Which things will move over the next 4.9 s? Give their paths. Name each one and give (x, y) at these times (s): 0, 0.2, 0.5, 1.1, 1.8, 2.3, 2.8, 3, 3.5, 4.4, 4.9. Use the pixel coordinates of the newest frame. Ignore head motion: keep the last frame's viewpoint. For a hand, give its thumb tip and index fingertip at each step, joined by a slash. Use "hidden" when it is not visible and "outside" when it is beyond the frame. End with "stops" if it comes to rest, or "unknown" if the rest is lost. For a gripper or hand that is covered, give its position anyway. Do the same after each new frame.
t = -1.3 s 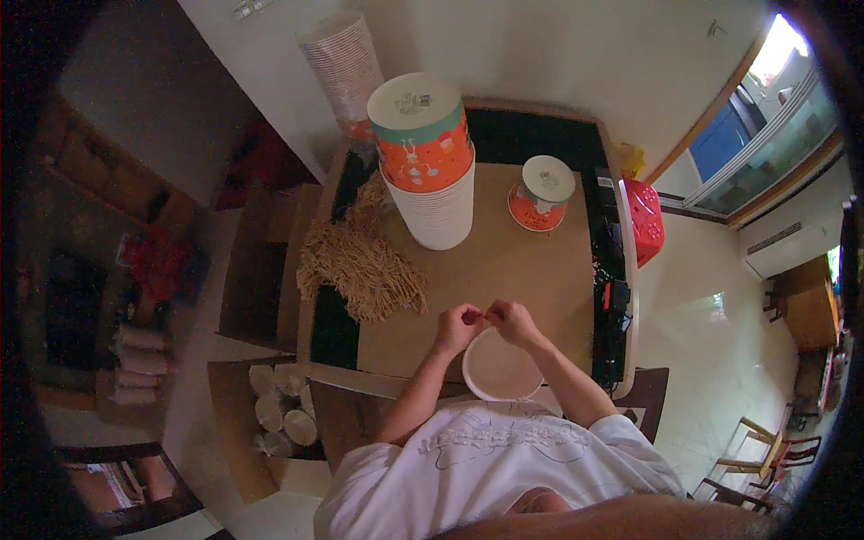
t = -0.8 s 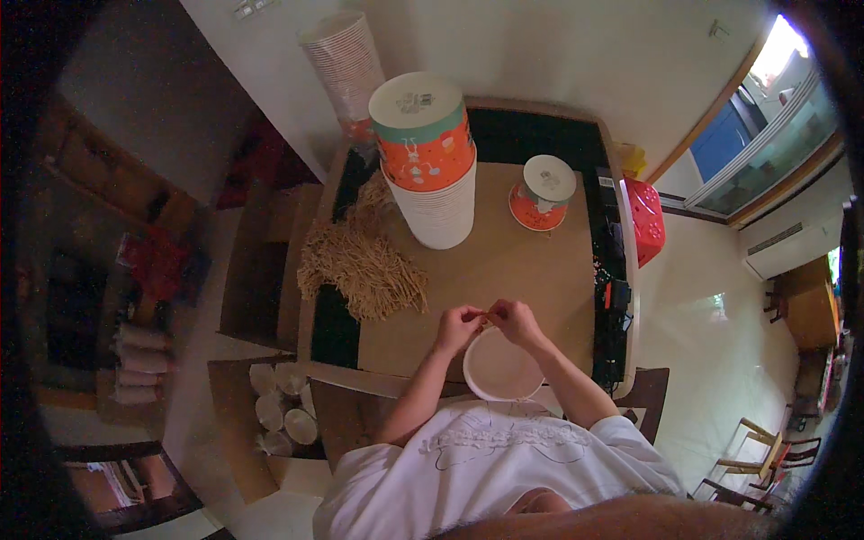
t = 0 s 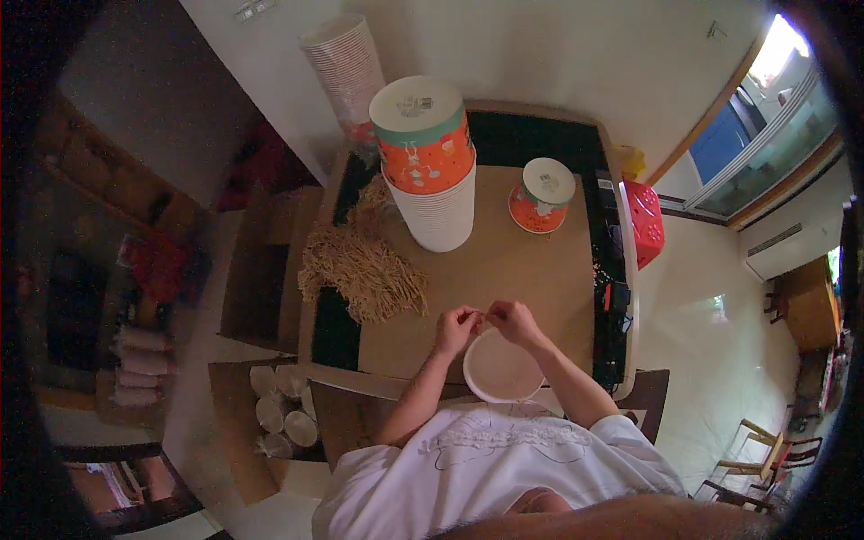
right hand: (492, 316)/(493, 315) (492, 315)/(494, 314) (490, 316)/(492, 315) (494, 306)/(492, 309) (505, 321)/(505, 325) (502, 315)/(501, 322) (504, 318)/(502, 323) (510, 323)/(509, 327) (511, 320)/(508, 323) (505, 319)/(504, 324) (519, 323)/(518, 327)

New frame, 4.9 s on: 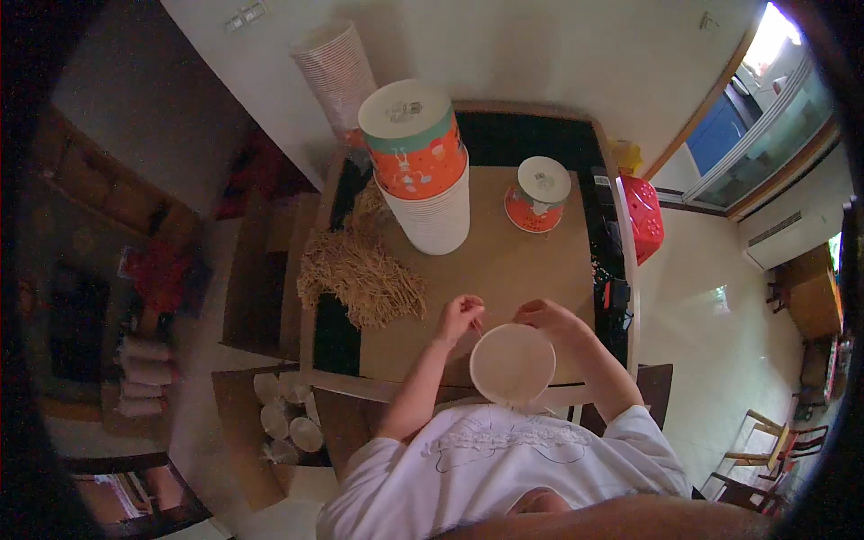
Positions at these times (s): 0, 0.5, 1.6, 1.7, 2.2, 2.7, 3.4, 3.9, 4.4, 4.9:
orange and teal paper bucket: (513, 363) (501, 361) (512, 321) (518, 317) (554, 232) (572, 184) (571, 195) (555, 159) (544, 186) (544, 192)
left hand: (483, 306)/(480, 306) (484, 320)/(482, 318) (503, 347)/(513, 336) (502, 347)/(513, 336) (510, 329)/(520, 316) (505, 296)/(497, 280) (535, 208)/(539, 203) (563, 223)/(564, 220) (554, 231)/(555, 226) (548, 236)/(550, 235)
right hand: (520, 324)/(518, 328) (525, 321)/(524, 317) (534, 313)/(528, 293) (537, 303)/(533, 281) (593, 267)/(580, 246) (616, 213)/(607, 203) (616, 227)/(605, 219) (597, 174)/(585, 169) (581, 195)/(569, 190) (572, 202)/(562, 199)

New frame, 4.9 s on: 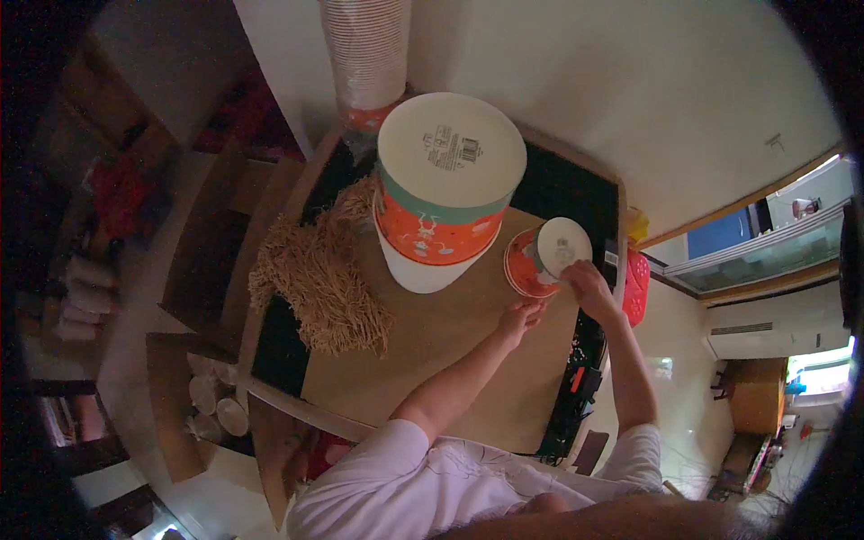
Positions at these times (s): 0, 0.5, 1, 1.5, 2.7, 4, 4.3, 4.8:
orange and teal paper bucket: (548, 258) (548, 259) (555, 261) (550, 260) (575, 309) stops
orange and teal paper bucket: (447, 178) (447, 178) (447, 178) (447, 178) (451, 197) (571, 214) (629, 178) (475, 456)
left hand: (535, 304)/(537, 302) (527, 301)/(526, 299) (514, 289)/(515, 302) (513, 286)/(510, 301) (416, 258)/(417, 280) (417, 266)/(425, 277) (411, 298)/(415, 302) (418, 399)/(424, 374)
right hand: (575, 282)/(567, 277) (577, 283)/(570, 275) (570, 286)/(569, 280) (568, 286)/(567, 279) (513, 232)/(511, 193) (632, 231)/(646, 215) (737, 291)/(752, 272) (498, 395)/(488, 391)

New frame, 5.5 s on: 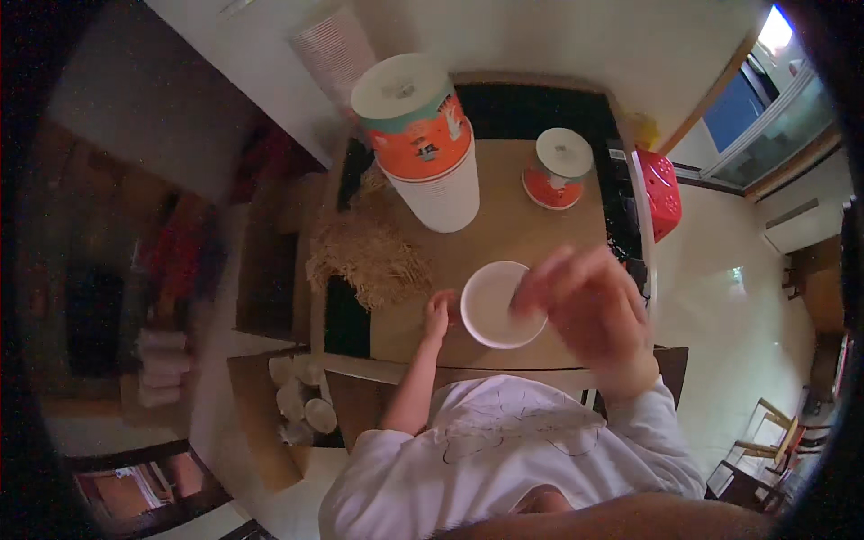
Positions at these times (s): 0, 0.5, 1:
left hand: (445, 293)/(453, 292) (418, 299)/(419, 298) (396, 247)/(388, 251)
right hand: (617, 291)/(564, 286) (632, 489)/(599, 494) (587, 370)/(578, 367)

